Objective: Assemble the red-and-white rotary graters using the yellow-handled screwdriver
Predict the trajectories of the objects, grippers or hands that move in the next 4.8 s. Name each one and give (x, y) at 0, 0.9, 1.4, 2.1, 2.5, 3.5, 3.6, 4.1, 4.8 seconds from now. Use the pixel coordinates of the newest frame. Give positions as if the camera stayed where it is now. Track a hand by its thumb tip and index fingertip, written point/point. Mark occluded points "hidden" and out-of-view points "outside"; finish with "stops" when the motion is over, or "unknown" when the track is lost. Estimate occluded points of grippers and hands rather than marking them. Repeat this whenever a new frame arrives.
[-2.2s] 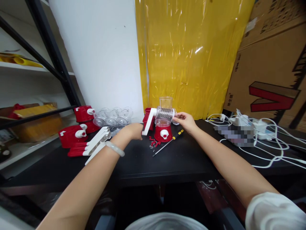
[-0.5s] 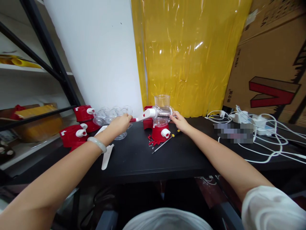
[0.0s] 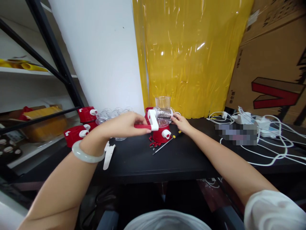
left hand: (151, 132)/(145, 132) (136, 113)/(133, 110) (141, 143)/(138, 141) (134, 90)/(132, 90) (132, 127)/(128, 126) (135, 88)/(132, 87) (136, 94)/(131, 92) (133, 141)/(128, 140) (142, 97)/(139, 90)

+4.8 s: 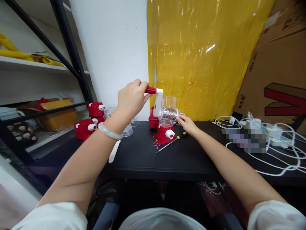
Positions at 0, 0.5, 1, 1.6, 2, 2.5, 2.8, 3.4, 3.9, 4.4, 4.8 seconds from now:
red plastic food pusher: (153, 111) (153, 111) (153, 111) (155, 109) (155, 109) (152, 105) (155, 86) (170, 91) (169, 91) stops
left hand: (151, 95)/(149, 88) (138, 101)/(137, 98) (143, 136)/(137, 133) (152, 113)/(153, 110) (154, 114)/(154, 113) (149, 103)/(147, 103) (149, 87)/(146, 87) (165, 87)/(163, 86) (170, 94)/(161, 86) stops
right hand: (176, 118)/(174, 119) (175, 118)/(174, 120) (175, 118)/(174, 119) (175, 118)/(174, 119) (175, 118)/(174, 119) (175, 118)/(174, 119) (175, 118)/(173, 117) (171, 86)/(170, 78) (169, 88)/(170, 82) (169, 89)/(170, 87) (169, 89)/(170, 86)

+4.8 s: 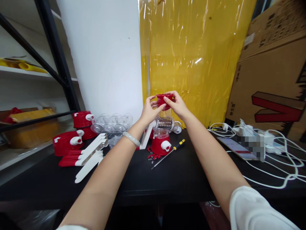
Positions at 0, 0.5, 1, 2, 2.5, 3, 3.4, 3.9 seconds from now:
red plastic food pusher: (164, 102) (167, 95) (165, 96) (163, 93) (165, 96) (163, 96) (164, 98) (164, 101)
left hand: (165, 105)/(156, 97) (162, 102)/(156, 94) (163, 101)/(158, 93) (165, 102)/(160, 91) (167, 106)/(158, 94) (166, 105)/(158, 94) (166, 105)/(158, 95) (166, 105)/(159, 98)
right hand: (164, 98)/(166, 94) (169, 93)/(171, 85) (170, 91)/(164, 85) (163, 97)/(168, 80) (160, 99)/(166, 83) (164, 97)/(165, 86) (165, 96)/(165, 91) (168, 92)/(167, 96)

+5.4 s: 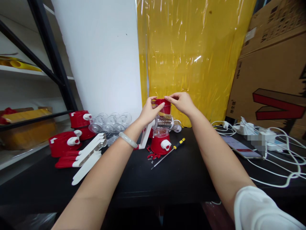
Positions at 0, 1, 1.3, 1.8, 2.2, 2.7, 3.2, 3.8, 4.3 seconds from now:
left hand: (164, 103)/(158, 98) (164, 104)/(158, 99) (164, 104)/(158, 99) (164, 104)/(158, 100) (164, 104)/(159, 100) (164, 105)/(160, 103) (164, 105)/(161, 105) (160, 119)/(155, 104) (138, 167)/(138, 153)
right hand: (164, 98)/(166, 101) (163, 100)/(166, 103) (163, 100)/(167, 104) (164, 101)/(167, 104) (164, 101)/(167, 104) (163, 102)/(167, 105) stops

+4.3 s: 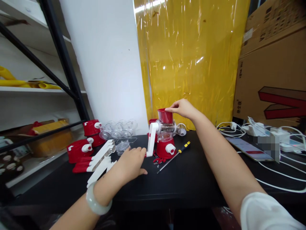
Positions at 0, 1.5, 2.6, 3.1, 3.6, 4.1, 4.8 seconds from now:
left hand: (145, 171)/(144, 157) (136, 150)/(132, 145) (135, 107)/(134, 113) (141, 139)/(134, 148) (150, 134)/(149, 136) (152, 141)/(149, 135) (151, 136)/(148, 129)
right hand: (165, 110)/(169, 112) (165, 110)/(169, 113) (165, 110)/(170, 113) (162, 110)/(172, 118) (157, 110)/(159, 107) (153, 110)/(155, 111) (183, 120)/(179, 126)

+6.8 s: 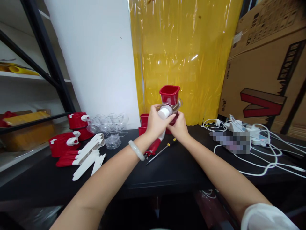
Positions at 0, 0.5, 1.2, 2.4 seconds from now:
red-and-white rotary grater with crank: (169, 115) (185, 112) (194, 119) (194, 118)
red plastic food pusher: (170, 95) (191, 91) (196, 102) (196, 103)
left hand: (175, 117)/(161, 106) (187, 125)/(178, 108) (170, 140)/(169, 129) (164, 143)/(160, 129)

